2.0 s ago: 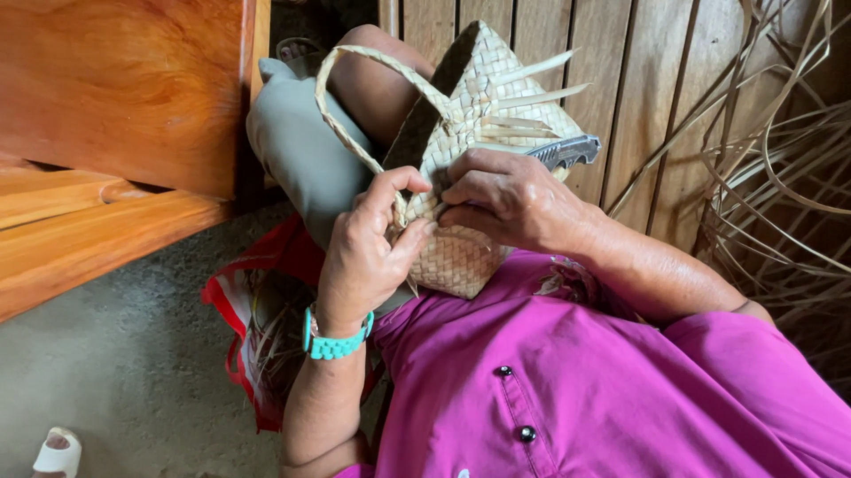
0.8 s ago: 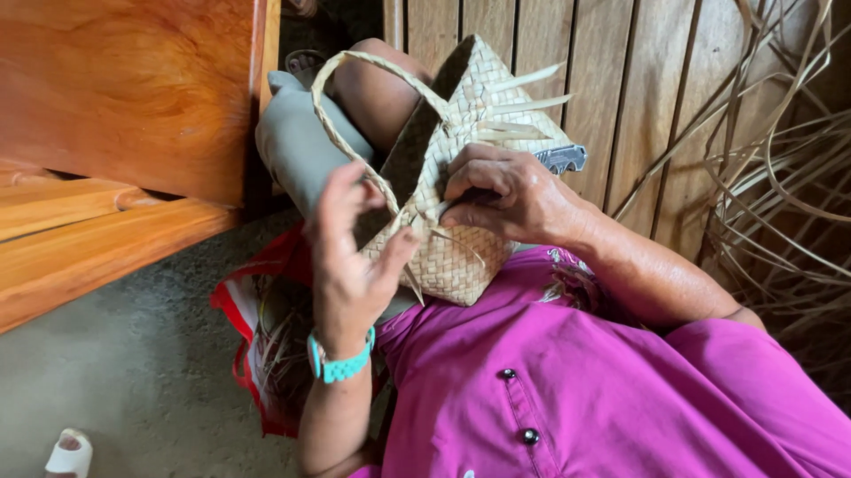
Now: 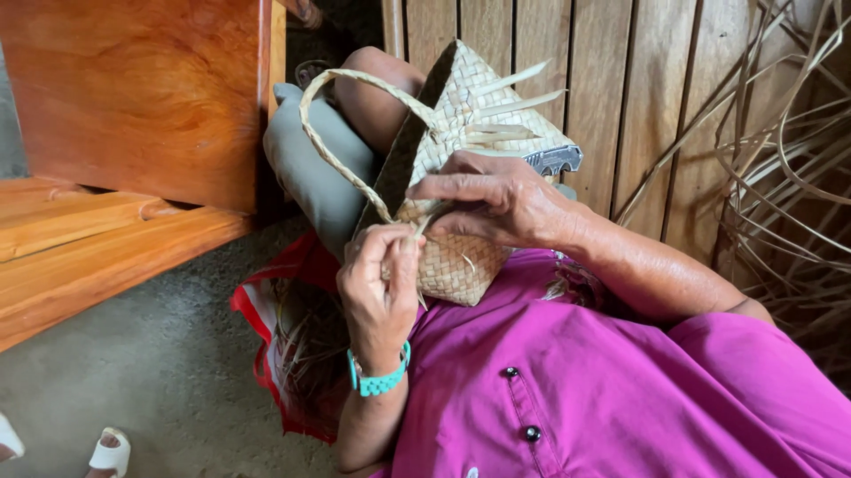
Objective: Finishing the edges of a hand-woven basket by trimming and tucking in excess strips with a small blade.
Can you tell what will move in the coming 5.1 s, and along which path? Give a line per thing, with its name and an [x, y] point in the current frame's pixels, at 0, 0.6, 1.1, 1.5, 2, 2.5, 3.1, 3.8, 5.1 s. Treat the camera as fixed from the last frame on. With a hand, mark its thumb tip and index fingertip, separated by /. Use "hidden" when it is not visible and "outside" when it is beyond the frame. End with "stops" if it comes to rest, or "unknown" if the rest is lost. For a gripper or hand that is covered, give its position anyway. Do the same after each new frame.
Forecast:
small folding knife: [529, 167] [533, 162] [531, 161] [532, 159] [532, 159] [533, 158] [532, 160] [534, 160] [473, 214]
left hand: [412, 237]/[419, 239] [424, 220]/[412, 218] [398, 221]/[387, 226] [403, 226]/[395, 230] [406, 227]/[398, 229] [407, 224]/[399, 228] [400, 223]/[397, 228] [408, 217]/[401, 221] [403, 240]/[406, 236]
right hand: [434, 227]/[417, 196] [428, 221]/[429, 216] [436, 226]/[441, 200] [436, 227]/[444, 198] [437, 224]/[445, 200] [436, 222]/[448, 200] [435, 224]/[445, 200] [434, 223]/[442, 198] [433, 246]/[440, 233]

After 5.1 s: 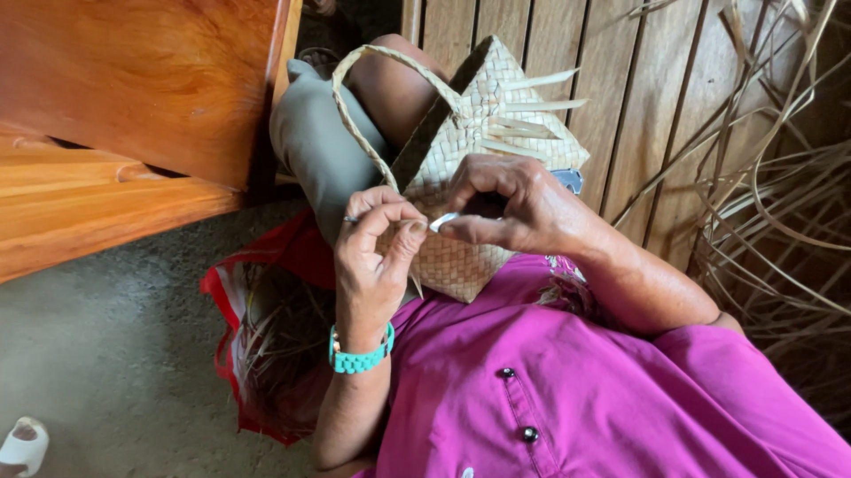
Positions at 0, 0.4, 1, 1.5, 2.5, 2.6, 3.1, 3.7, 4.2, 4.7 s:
small folding knife: [496, 203] [534, 196] [551, 166] [545, 161] [542, 157] [541, 158] [543, 158] [545, 163] [547, 163] [552, 166]
left hand: [426, 221]/[425, 220] [413, 211]/[406, 217] [408, 210]/[404, 218] [415, 212]/[411, 219] [418, 210]/[416, 213] [420, 210]/[417, 213] [416, 211]/[414, 216] [419, 209]/[420, 212] stops
right hand: [453, 231]/[460, 219] [467, 225]/[475, 209] [454, 206]/[461, 191] [452, 223]/[452, 196] [451, 219]/[455, 191] [452, 217]/[454, 191] [452, 218]/[454, 191] [452, 219]/[453, 194] [454, 218]/[455, 198] [457, 218]/[463, 195]

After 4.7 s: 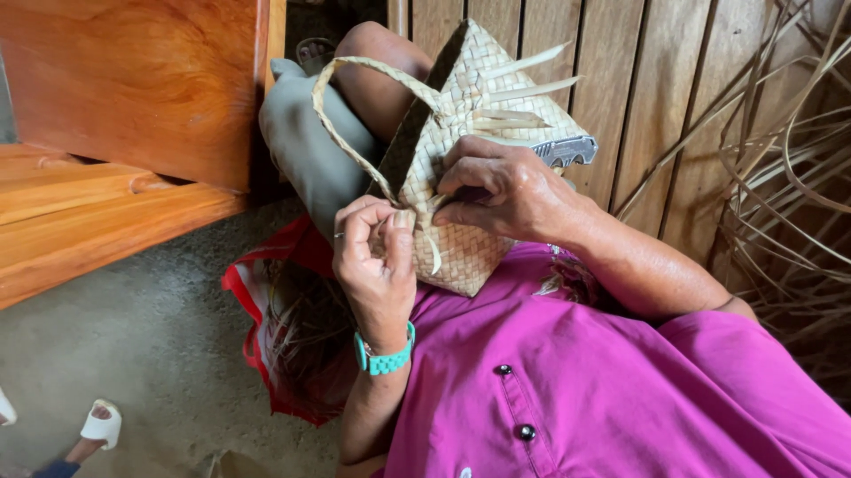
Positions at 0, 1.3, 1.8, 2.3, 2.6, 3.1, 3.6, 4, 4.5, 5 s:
hand-woven basket: [464, 161] [460, 163] [457, 166] [453, 167] [456, 166] [452, 171] [457, 174] [446, 177] [447, 174] [452, 171]
small folding knife: [537, 158] [540, 186] [535, 177] [530, 168] [532, 169] [510, 156] [521, 166] [521, 181] stops
left hand: [404, 213]/[401, 214] [406, 220]/[390, 219] [404, 226]/[378, 178] [405, 232]/[386, 186] [403, 230]/[392, 188] [402, 234]/[401, 186] [401, 233]/[402, 179] [426, 281]/[351, 181] [408, 262]/[406, 253] [414, 236]/[406, 236]
right hand: [441, 218]/[445, 194] [440, 227]/[441, 208] [439, 229]/[438, 207] [439, 232]/[439, 211] [435, 228]/[437, 213] [427, 231]/[430, 219] [415, 234]/[423, 222] [429, 243]/[431, 223] [428, 234]/[427, 217] [423, 227]/[409, 212]

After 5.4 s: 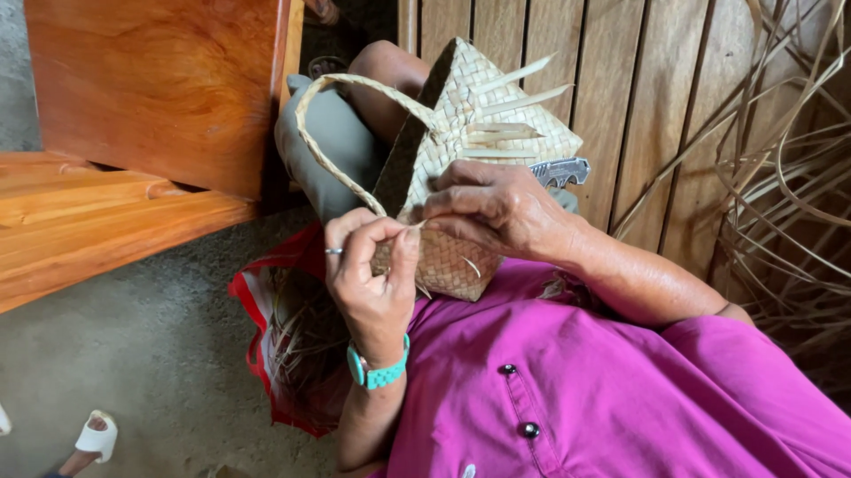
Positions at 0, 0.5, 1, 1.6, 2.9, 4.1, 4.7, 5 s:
hand-woven basket: [461, 171] [460, 167] [460, 165] [460, 164] [450, 201] [447, 168] stops
small folding knife: [533, 178] [531, 172] [535, 171] [534, 170] [486, 244] [505, 204] [500, 207] [499, 207]
left hand: [414, 226]/[405, 228] [408, 227]/[398, 235] [409, 222]/[399, 232] [409, 222]/[402, 232] [413, 263]/[347, 215] [424, 235]/[416, 222] [400, 222]/[398, 213] [426, 220]/[401, 193]
right hand: [429, 223]/[423, 215] [437, 228]/[439, 207] [437, 227]/[439, 208] [438, 225]/[441, 205] [434, 264]/[428, 243] [475, 208]/[473, 204] [467, 214]/[470, 206] [466, 214]/[470, 205]

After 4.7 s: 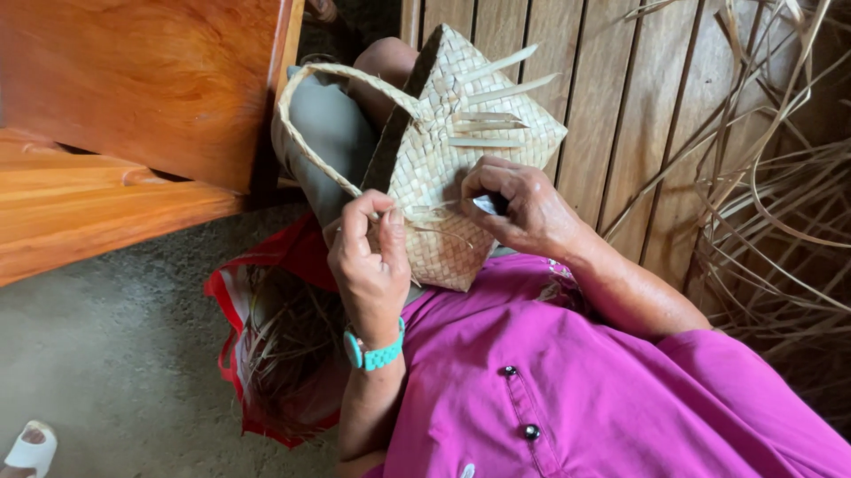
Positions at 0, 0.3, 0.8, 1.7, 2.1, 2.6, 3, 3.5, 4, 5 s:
hand-woven basket: [449, 159] [454, 160] [454, 160] [450, 161] [449, 161] [449, 162] [451, 163] [457, 207] [451, 207] [496, 207]
small folding knife: [496, 204] [494, 205] [494, 201] [500, 202] [498, 204] [491, 199] [490, 204] [558, 225] [548, 236] [510, 153]
left hand: [398, 212]/[395, 204] [427, 211]/[401, 183] [405, 208]/[394, 181] [409, 216]/[380, 182] [384, 218]/[376, 177] [395, 220]/[366, 183] [404, 211]/[367, 169] [422, 180]/[446, 120] [429, 208]/[404, 164] [427, 215]/[426, 202]
right hand: [463, 210]/[466, 202] [462, 210]/[466, 202] [475, 208]/[474, 197] [473, 209]/[476, 207] [462, 214]/[465, 206] [458, 203]/[460, 202] [467, 212]/[465, 207] [545, 186]/[533, 195] [567, 230]/[548, 184] [476, 179]/[475, 167]

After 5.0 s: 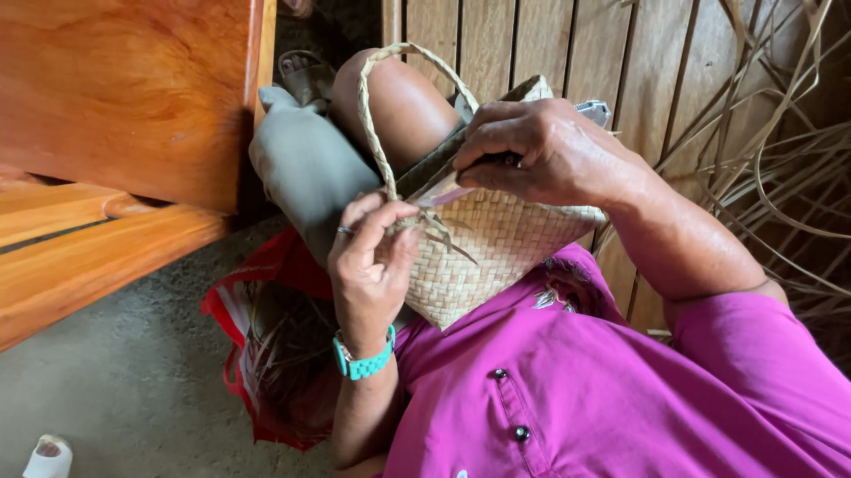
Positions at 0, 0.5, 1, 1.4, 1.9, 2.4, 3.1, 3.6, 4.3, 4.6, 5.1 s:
hand-woven basket: [484, 219] [488, 215] [490, 217] [485, 216] [477, 217] [469, 231] [416, 251] [416, 251] [483, 218] [486, 216] [459, 226]
small folding knife: [499, 157] [499, 150] [495, 152] [479, 147] [468, 146] [473, 159] [713, 59] [592, 205] [495, 260] [490, 254] [503, 228]
short leaf strip offcut: hidden hidden hidden [401, 228] [397, 231] [359, 228] hidden hidden hidden hidden hidden
left hand: [417, 224]/[415, 210] [416, 225]/[408, 217] [433, 233]/[425, 219] [407, 232]/[396, 223] [406, 228]/[399, 222] [350, 234]/[341, 234] [293, 299]/[278, 292] [351, 264]/[318, 215] [429, 257]/[425, 225] [423, 251]/[416, 249] [388, 239]/[390, 250]
right hand: [465, 184]/[463, 172] [460, 170]/[463, 160] [460, 183]/[460, 170] [431, 188]/[441, 180] [419, 204]/[424, 189] [433, 206]/[448, 194] [691, 97]/[688, 39] [545, 200]/[533, 198] [467, 263]/[458, 252] [468, 261]/[451, 247] [481, 243]/[473, 221]

